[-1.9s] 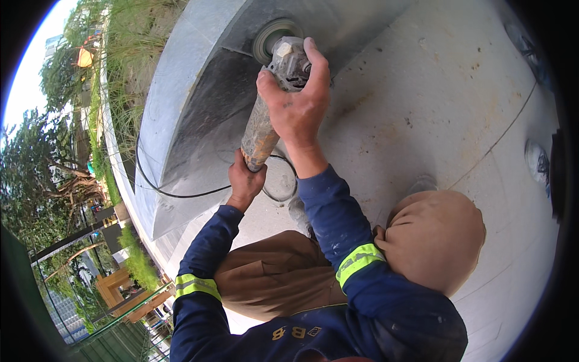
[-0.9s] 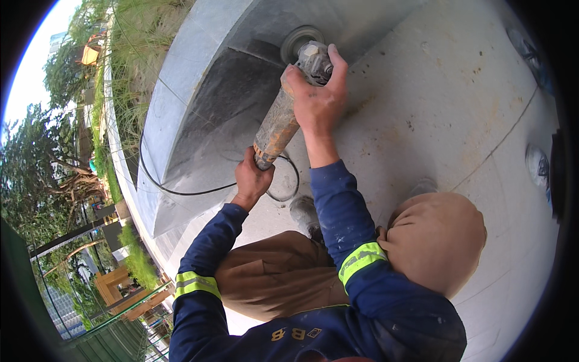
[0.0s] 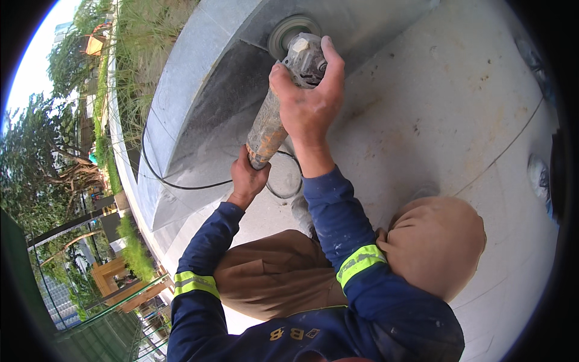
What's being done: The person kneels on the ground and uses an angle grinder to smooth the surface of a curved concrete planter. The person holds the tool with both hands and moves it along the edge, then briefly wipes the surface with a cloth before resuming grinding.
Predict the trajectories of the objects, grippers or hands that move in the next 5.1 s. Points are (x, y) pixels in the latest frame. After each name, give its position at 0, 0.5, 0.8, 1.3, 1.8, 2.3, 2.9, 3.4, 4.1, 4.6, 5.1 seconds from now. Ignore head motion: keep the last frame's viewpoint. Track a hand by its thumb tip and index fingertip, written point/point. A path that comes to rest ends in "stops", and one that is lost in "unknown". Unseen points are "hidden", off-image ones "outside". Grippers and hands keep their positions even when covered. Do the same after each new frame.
dusty orange corded angle grinder: (280, 100) (285, 95) (318, 102) (322, 101) (328, 100) (319, 110) (314, 115) (301, 107) (295, 115) (285, 115) (283, 117)
left hand: (265, 159)/(253, 146) (267, 155)/(256, 143) (287, 153)/(278, 137) (293, 153)/(283, 137) (295, 150)/(286, 134) (289, 159)/(280, 145) (283, 162)/(275, 150) (277, 162)/(267, 149) (266, 167)/(258, 153) (259, 168)/(250, 156) (258, 169)/(249, 155)
right hand: (275, 68)/(323, 39) (285, 64)/(331, 40) (332, 67)/(364, 60) (337, 68)/(368, 59) (343, 65)/(370, 60) (331, 78)/(361, 70) (327, 83)/(356, 76) (307, 77)/(346, 61) (300, 83)/(338, 69) (290, 81)/(329, 64) (288, 81)/(329, 66)

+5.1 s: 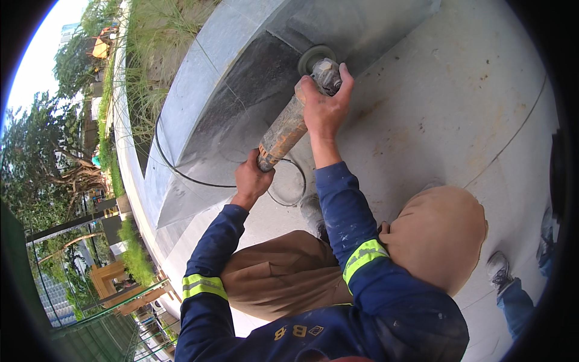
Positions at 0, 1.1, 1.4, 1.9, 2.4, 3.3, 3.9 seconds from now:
dusty orange corded angle grinder: (295, 112) (307, 115) (303, 111) (310, 118) (287, 100) (290, 105) (300, 111)
left hand: (268, 166)/(259, 152) (279, 166)/(270, 151) (276, 163)/(268, 151) (282, 166)/(274, 152) (273, 160)/(262, 146) (266, 162)/(255, 149) (273, 165)/(265, 150)
right hand: (302, 76)/(340, 63) (315, 79)/(346, 68) (310, 79)/(343, 66) (320, 84)/(349, 76) (288, 65)/(331, 43) (298, 67)/(337, 54) (307, 75)/(343, 61)

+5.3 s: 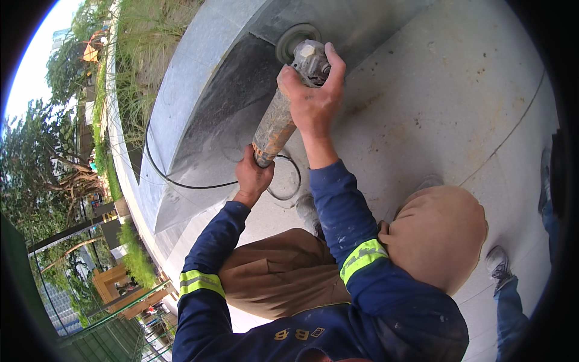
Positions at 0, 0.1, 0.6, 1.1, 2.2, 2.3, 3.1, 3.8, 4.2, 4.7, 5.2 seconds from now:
dusty orange corded angle grinder: (285, 102) (304, 110) (297, 108) (295, 112) (303, 116) (299, 114) (294, 109) (284, 109) (305, 117) (297, 118) (299, 117)
left hand: (270, 158)/(258, 146) (277, 161)/(268, 148) (274, 160)/(264, 146) (274, 162)/(264, 149) (279, 164)/(269, 153) (277, 164)/(268, 152) (271, 160)/(260, 148) (269, 157)/(256, 147) (279, 162)/(271, 150) stops
right hand: (288, 69)/(330, 48) (313, 73)/(347, 62) (303, 76)/(340, 61) (300, 84)/(336, 65) (311, 87)/(344, 71) (307, 86)/(342, 68) (297, 78)/(336, 59) (289, 83)/(328, 62) (314, 89)/(346, 77) (304, 93)/(338, 77) (306, 91)/(339, 75)

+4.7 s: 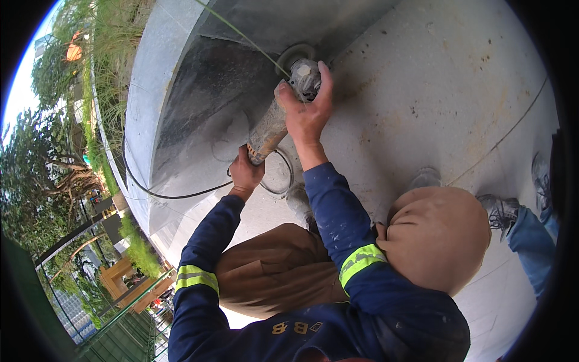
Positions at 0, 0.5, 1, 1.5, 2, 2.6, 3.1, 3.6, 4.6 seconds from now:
dusty orange corded angle grinder: (280, 110) (282, 109) (286, 106) (282, 106) (290, 108) (293, 106) (299, 111) (290, 111) (296, 106)
left hand: (261, 157)/(250, 146) (264, 157)/(253, 146) (267, 155)/(257, 145) (264, 154)/(252, 144) (268, 155)/(256, 145) (269, 152)/(258, 140) (272, 156)/(262, 144) (267, 157)/(257, 145) (272, 154)/(261, 141)
right hand: (284, 86)/(322, 65) (286, 83)/(324, 62) (291, 78)/(330, 58) (286, 79)/(325, 57) (292, 78)/(330, 58) (301, 74)/(335, 59) (307, 77)/(337, 65) (299, 83)/(331, 68) (304, 73)/(338, 58)

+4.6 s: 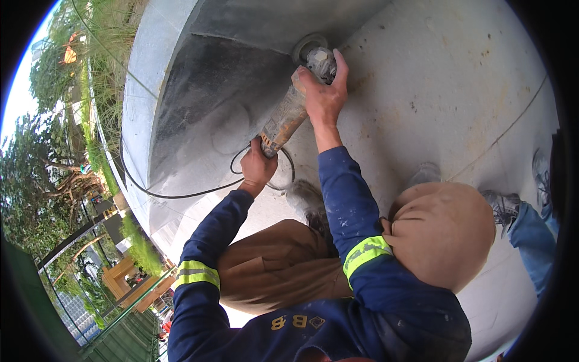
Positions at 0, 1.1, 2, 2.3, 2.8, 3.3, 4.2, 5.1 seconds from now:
dusty orange corded angle grinder: (295, 102) (294, 101) (285, 96) (272, 94) (318, 97) (296, 43) (109, 247) (114, 242)
left hand: (271, 150)/(260, 138) (268, 149)/(256, 136) (265, 149)/(252, 138) (260, 152)/(246, 141) (287, 148)/(277, 130) (269, 178)/(246, 144) (179, 255)/(166, 238) (174, 247)/(173, 242)
right hand: (302, 68)/(336, 53) (299, 67)/(335, 51) (291, 65)/(331, 44) (272, 69)/(317, 40) (350, 57)/(385, 52) unknown

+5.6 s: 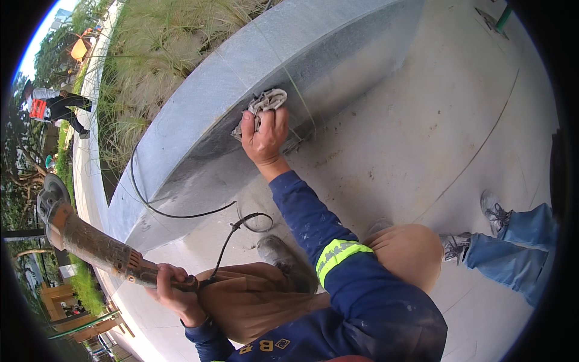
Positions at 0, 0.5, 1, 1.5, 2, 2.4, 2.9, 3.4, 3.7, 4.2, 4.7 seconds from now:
dusty orange corded angle grinder: (95, 246) (94, 248) (92, 235) (95, 231) (92, 239) (94, 241) (95, 234) stops
crumpled gray cloth: (261, 111) (307, 85) (391, 59) (400, 64) (339, 56) (374, 54) (414, 34) (372, 41) (312, 70) (344, 92) (301, 156)
left hand: (162, 268)/(151, 254) (159, 270)/(144, 258) (163, 263)/(166, 265) (161, 264)/(167, 269) (156, 269)/(154, 264) (158, 267)/(140, 252) (163, 265)/(143, 251) (162, 265)/(168, 268) (165, 271)/(150, 256) (167, 272)/(144, 253) (179, 265)/(175, 256)
right hand: (249, 106)/(261, 106) (300, 82)/(306, 87) (387, 64)/(392, 62) (395, 66)/(400, 63) (315, 74)/(337, 51) (358, 61)/(374, 50) (405, 31)/(413, 28) (352, 48)/(375, 33) (299, 86)/(328, 65) (338, 95)/(351, 92) (304, 154)/(310, 152)

